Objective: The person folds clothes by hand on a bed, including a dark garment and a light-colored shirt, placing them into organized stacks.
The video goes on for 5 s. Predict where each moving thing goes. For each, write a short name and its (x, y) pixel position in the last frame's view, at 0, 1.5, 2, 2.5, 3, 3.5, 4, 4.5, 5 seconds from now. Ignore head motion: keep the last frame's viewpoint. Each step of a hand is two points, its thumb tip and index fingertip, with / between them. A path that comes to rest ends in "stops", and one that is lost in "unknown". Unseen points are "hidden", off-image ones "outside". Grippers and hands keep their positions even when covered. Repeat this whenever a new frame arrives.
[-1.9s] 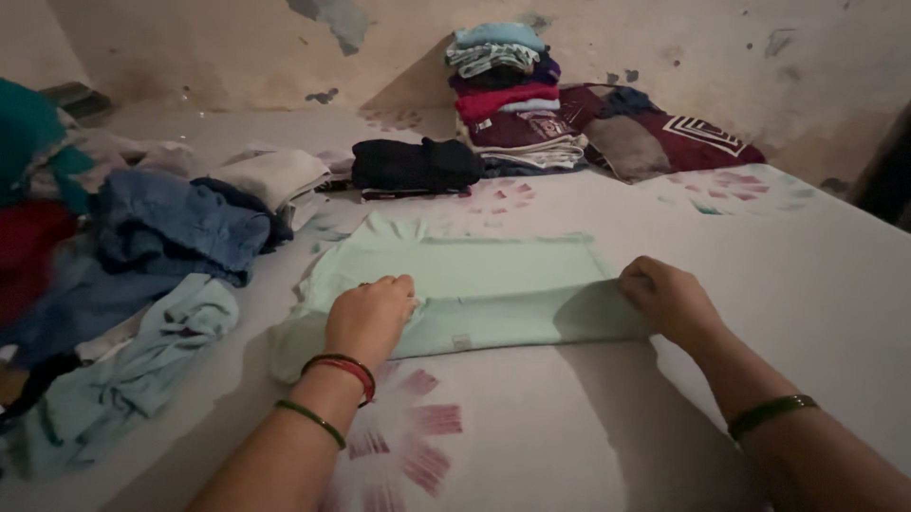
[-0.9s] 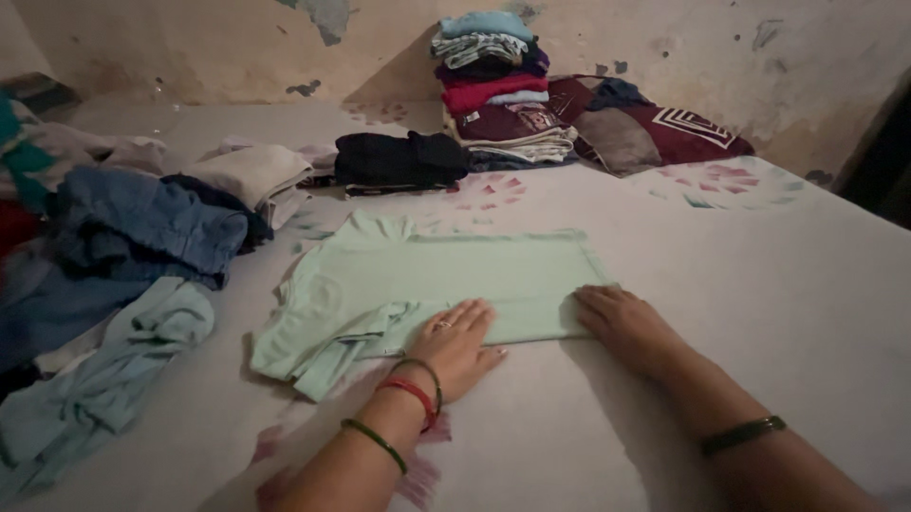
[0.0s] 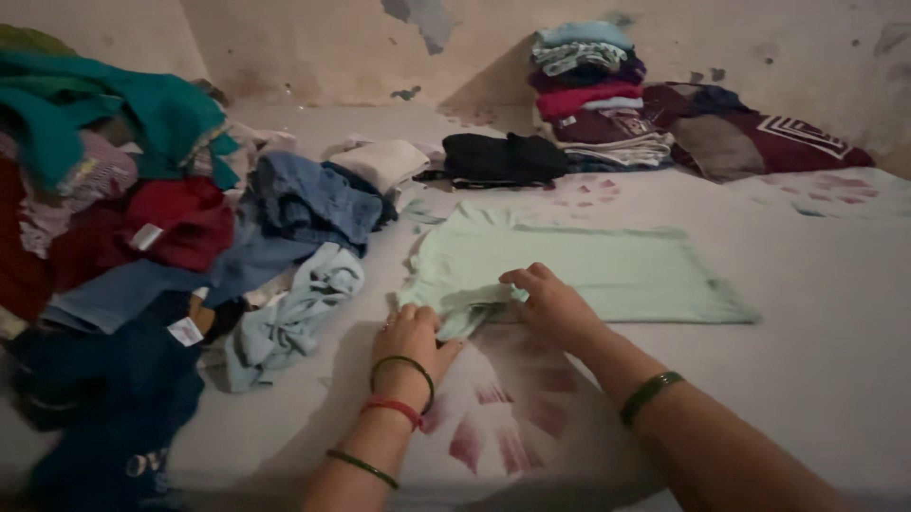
left hand: (460, 344)/(436, 326) (436, 282)/(436, 254) (415, 312)/(399, 299) (442, 309)/(440, 293) (435, 312)/(444, 287) (435, 311)/(440, 288) (422, 304)/(436, 289) (498, 302)/(505, 283) (557, 301)/(543, 273)
right hand: (518, 307)/(504, 282) (528, 259)/(532, 235) (523, 310)/(520, 308) (506, 263)/(501, 254) (478, 274)/(490, 268) (500, 252)/(498, 248) (554, 279)/(551, 274) (599, 308)/(603, 276) (713, 299)/(709, 288)

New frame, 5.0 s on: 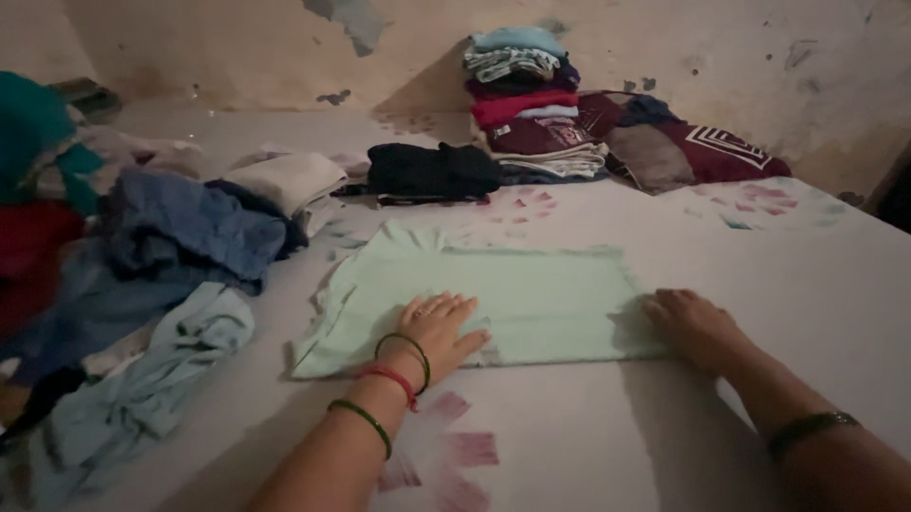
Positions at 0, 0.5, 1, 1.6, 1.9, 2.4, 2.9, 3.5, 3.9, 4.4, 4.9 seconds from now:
left hand: (486, 336)/(471, 300) (447, 259)/(455, 252) (443, 242)/(453, 239) (438, 252)/(446, 239) (447, 255)/(453, 246) (454, 314)/(452, 306) (463, 315)/(463, 302) (464, 316)/(461, 309) (464, 317)/(460, 309) (469, 318)/(466, 309) (515, 269)/(514, 267)
right hand: (654, 317)/(649, 304) (613, 259)/(595, 245) (610, 245)/(611, 237) (612, 248)/(607, 248) (632, 251)/(628, 248) (664, 302)/(643, 297) (639, 284)/(644, 287) (633, 282)/(635, 294) (641, 289)/(653, 271) (631, 308)/(626, 308) (630, 270)/(623, 266)

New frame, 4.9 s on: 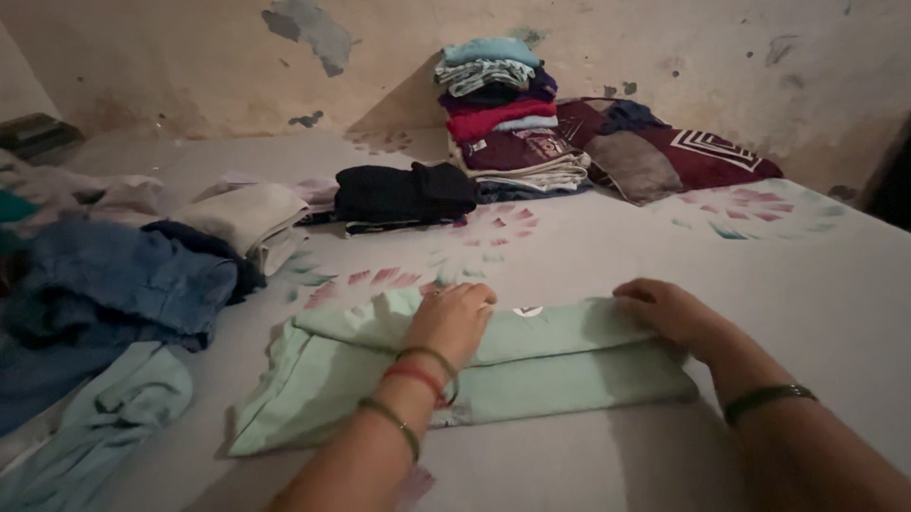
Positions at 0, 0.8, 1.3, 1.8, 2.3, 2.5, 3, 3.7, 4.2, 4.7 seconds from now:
mint green t-shirt: (477, 366) (468, 375) (465, 392) (450, 365) (482, 361) (484, 362) (486, 367) (489, 367) (492, 367) (463, 373)
left hand: (490, 311)/(490, 307) (534, 334)/(532, 309) (546, 362)/(532, 322) (532, 382)/(520, 348) (364, 316)/(361, 317) (359, 322)/(357, 323) (333, 316)/(330, 320) (315, 352)/(313, 309) (312, 367)/(304, 336) (288, 399)/(291, 386)
right hand: (622, 303)/(614, 297) (578, 320)/(581, 292) (582, 347)/(596, 307) (592, 342)/(567, 319) (429, 317)/(459, 322) (429, 332)/(462, 315) (418, 302)/(424, 304) (423, 300)/(423, 313) (426, 307)/(425, 317) (412, 381)/(405, 367)

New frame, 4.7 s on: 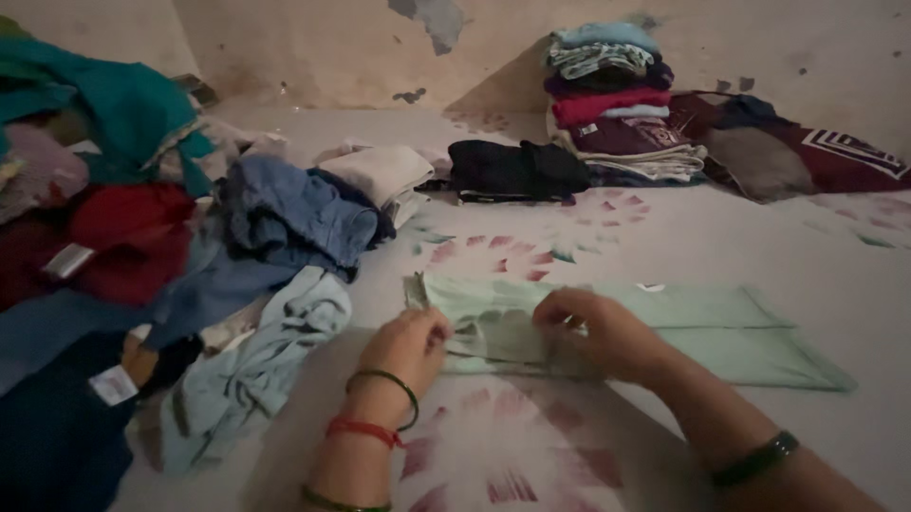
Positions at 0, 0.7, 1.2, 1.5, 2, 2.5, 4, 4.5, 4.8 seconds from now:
mint green t-shirt: (605, 333) (610, 337) (611, 335) (614, 336) (615, 337) (615, 338) (588, 336) (586, 336) (579, 335)
left hand: (434, 335)/(435, 325) (464, 346)/(458, 337) (458, 334)/(446, 331) (459, 318)/(444, 329) (438, 317)/(452, 309) (463, 337)/(454, 306) (652, 345)/(618, 302) (649, 346)/(617, 304) (628, 291)/(601, 262)
right hand: (552, 334)/(544, 322) (555, 359)/(551, 350) (561, 326)/(558, 320) (550, 322)/(552, 298) (559, 326)/(550, 321) (573, 312)/(569, 279) (739, 323)/(762, 322) (759, 297)/(753, 297) (707, 232)/(687, 225)

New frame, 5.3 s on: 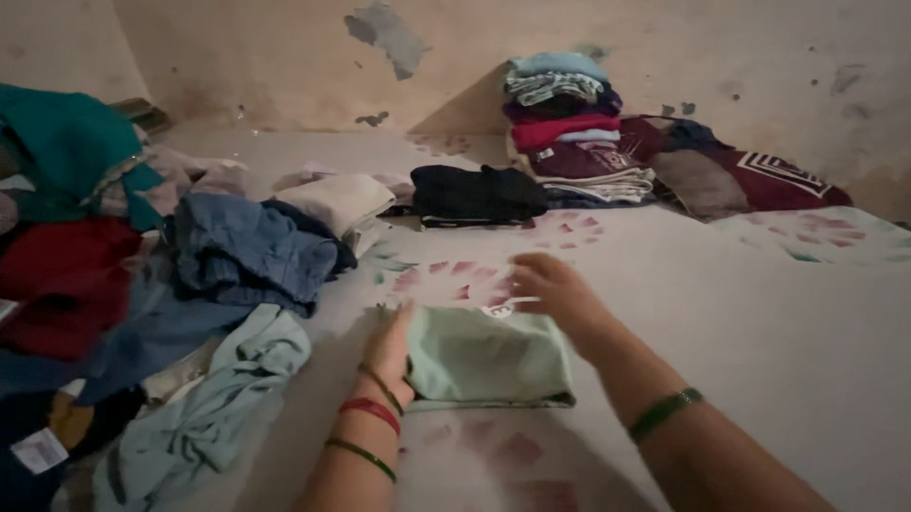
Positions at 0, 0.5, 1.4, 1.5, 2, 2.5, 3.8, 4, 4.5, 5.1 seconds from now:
mint green t-shirt: (484, 358) (465, 361) (461, 359) (462, 361) (463, 359) (504, 329) (484, 347) (484, 350) (486, 257) (475, 157)
left hand: (401, 296)/(428, 300) (381, 351)/(394, 314) (465, 366)/(425, 318) (466, 366)/(427, 319) (467, 361)/(427, 316) (466, 321)/(445, 291) (429, 367)/(413, 330) (426, 382)/(408, 333) (423, 283)/(418, 237) (437, 179)/(429, 143)
right hand: (521, 270)/(513, 265) (580, 312)/(574, 311) (516, 336)/(530, 307) (520, 335)/(540, 306) (540, 313)/(539, 345) (603, 307)/(559, 273) (538, 325)/(564, 313) (539, 326)/(542, 298) (550, 268)/(539, 234) (523, 169)/(520, 143)

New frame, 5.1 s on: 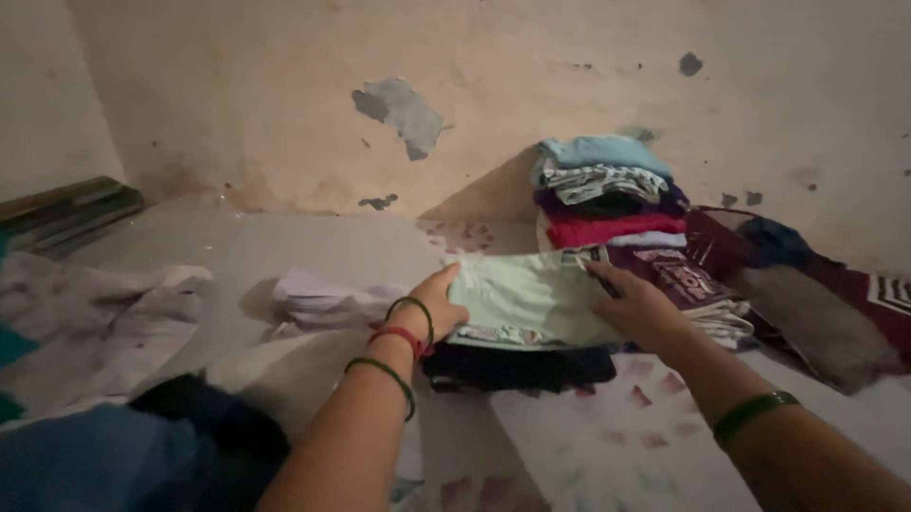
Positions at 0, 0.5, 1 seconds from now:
mint green t-shirt: (530, 300) (513, 320) (534, 324)
left hand: (466, 315)/(455, 259) (436, 335)/(413, 309) outside
right hand: (593, 307)/(586, 265) (594, 331)/(611, 321) (582, 511)/(590, 486)

